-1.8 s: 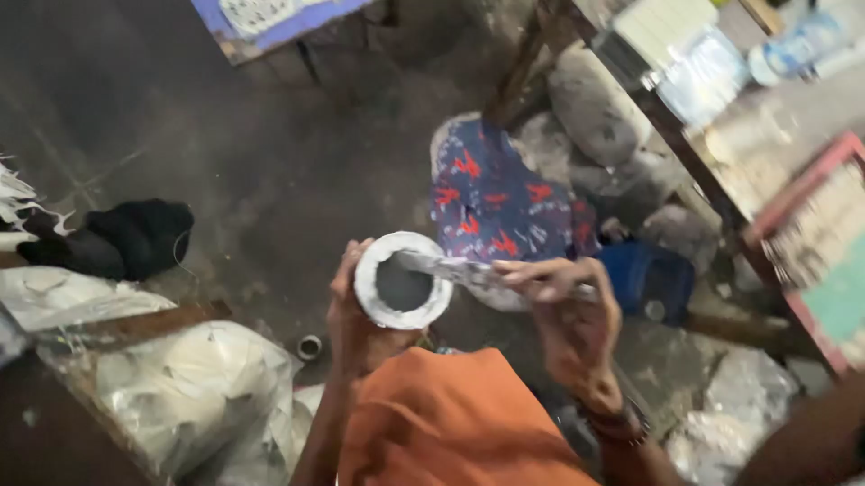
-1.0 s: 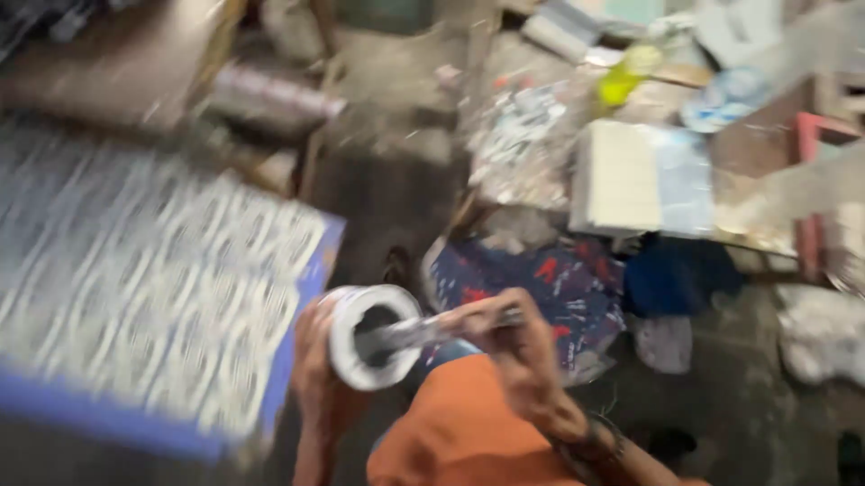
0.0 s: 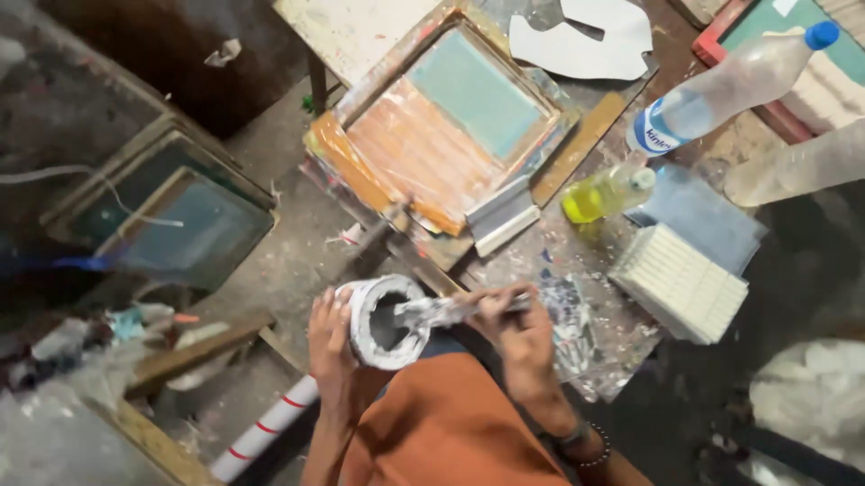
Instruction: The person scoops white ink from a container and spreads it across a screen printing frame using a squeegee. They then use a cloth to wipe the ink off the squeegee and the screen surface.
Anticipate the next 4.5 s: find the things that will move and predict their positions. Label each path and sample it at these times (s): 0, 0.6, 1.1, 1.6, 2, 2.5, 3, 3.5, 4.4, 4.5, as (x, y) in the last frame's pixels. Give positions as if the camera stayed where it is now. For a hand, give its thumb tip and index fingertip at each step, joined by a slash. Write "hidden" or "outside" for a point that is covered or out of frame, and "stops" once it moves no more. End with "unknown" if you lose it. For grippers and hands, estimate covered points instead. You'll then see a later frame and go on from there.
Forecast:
white and blue ink can: (385, 321) (351, 95) (378, 84) (353, 62) (397, 13) (400, 91) (399, 76) outside outside outside
ink-covered spatula: (459, 309) (460, 139) (443, 131) (359, 123) (403, 118) (396, 163) (394, 120) (487, 3) outside outside
left hand: (356, 320)/(345, 299) (364, 136)/(324, 47) (371, 124)/(374, 37) (328, 93)/(366, 17) outside (357, 98)/(431, 61) (358, 70)/(439, 58) outside outside outside
right hand: (490, 304)/(498, 305) (523, 149)/(533, 152) (476, 150)/(483, 159) (367, 144)/(366, 151) (403, 168)/(403, 172) (393, 211)/(396, 220) (393, 139)/(395, 145) (491, 14)/(496, 24) (499, 0)/(502, 6) outside

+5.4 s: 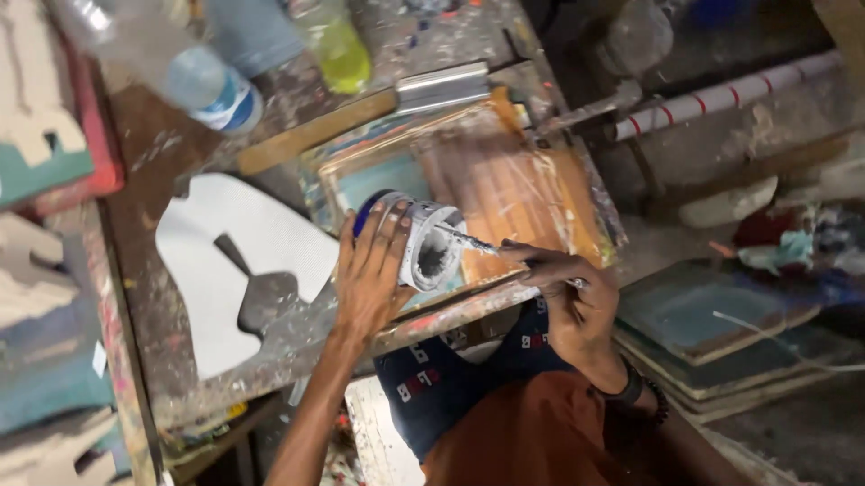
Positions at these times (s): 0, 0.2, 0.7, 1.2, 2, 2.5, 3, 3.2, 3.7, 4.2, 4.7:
white and blue ink can: (412, 240) (436, 214) (463, 176) (486, 165) (525, 148) (526, 136) (507, 131) (516, 135) (474, 148) (448, 170) (448, 171)
ink-covered spatula: (503, 252) (553, 241) (598, 246) (597, 249) (624, 245) (628, 239) (641, 246) (640, 250) (632, 250) (551, 277) (569, 272)
left hand: (417, 290)/(405, 219) (429, 271)/(444, 195) (449, 197)/(490, 165) (467, 193)/(516, 169) (500, 187)/(561, 172) (500, 179)/(559, 160) (486, 172)/(545, 142) (496, 179)/(549, 154) (456, 188)/(500, 119) (445, 217)/(445, 132) (441, 224)/(451, 137)
right hand: (540, 271)/(532, 276) (589, 270)/(581, 273) (638, 279)/(635, 282) (636, 275)/(627, 274) (662, 266)/(653, 262) (675, 267)/(664, 261) (689, 285)/(676, 280) (689, 286)/(678, 284) (684, 292)/(676, 296) (598, 328)/(572, 332) (615, 317)/(587, 322)

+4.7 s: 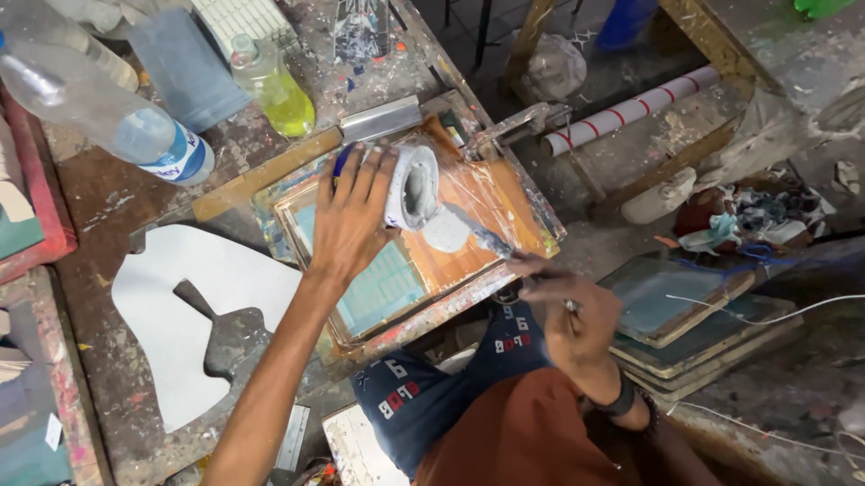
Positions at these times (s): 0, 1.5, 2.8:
white and blue ink can: (392, 185) (386, 222) (417, 272)
ink-covered spatula: (506, 251) (503, 253) (546, 225)
left hand: (395, 235)/(389, 153) (407, 256)/(356, 200) (437, 306)/(385, 248)
right hand: (552, 283)/(527, 291) (530, 265)/(520, 263) (566, 232)/(564, 214)

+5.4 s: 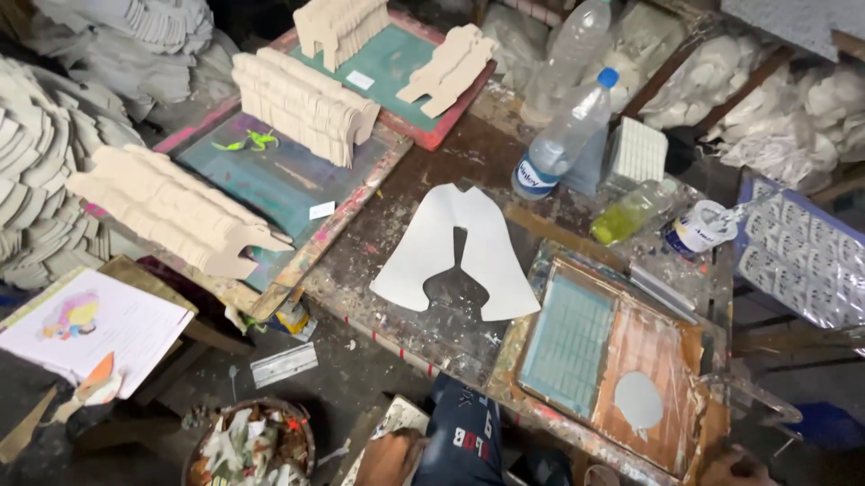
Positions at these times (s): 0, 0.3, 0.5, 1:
left hand: (422, 445)/(417, 443) (405, 445)/(409, 423) (404, 436)/(403, 403) (392, 401)/(381, 395)
right hand: (734, 460)/(733, 463) (751, 476)/(752, 482) (736, 454)/(736, 464) (733, 457)/(732, 461)

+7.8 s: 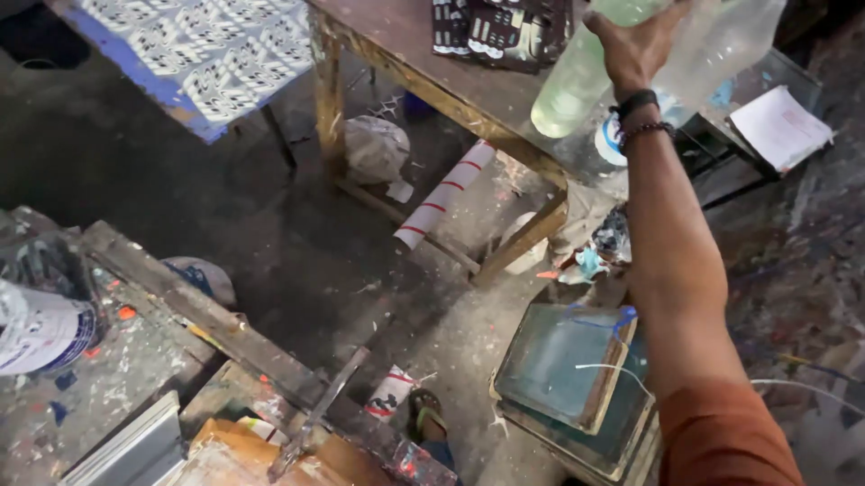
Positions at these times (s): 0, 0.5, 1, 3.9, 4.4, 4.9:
metal-handled squeegee: (124, 448) (124, 448) (124, 448) outside outside outside
green-capped translucent bottle: (588, 65) hidden hidden outside stops
right hand: (599, 21)/outside (538, 188)/(539, 175) (507, 358)/(507, 336) outside outside outside

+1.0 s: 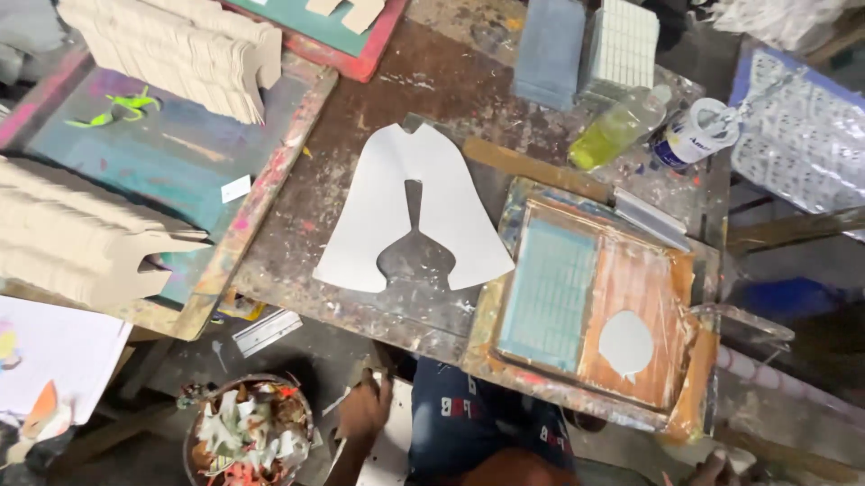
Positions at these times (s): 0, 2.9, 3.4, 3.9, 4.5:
metal-handled squeegee: (651, 219) (776, 272) (667, 312) (647, 321) (659, 320)
right hand: (726, 452)/(729, 448) (795, 287)/(797, 269) (677, 337)/(681, 320) (657, 347)/(656, 335) (656, 341)/(666, 327)

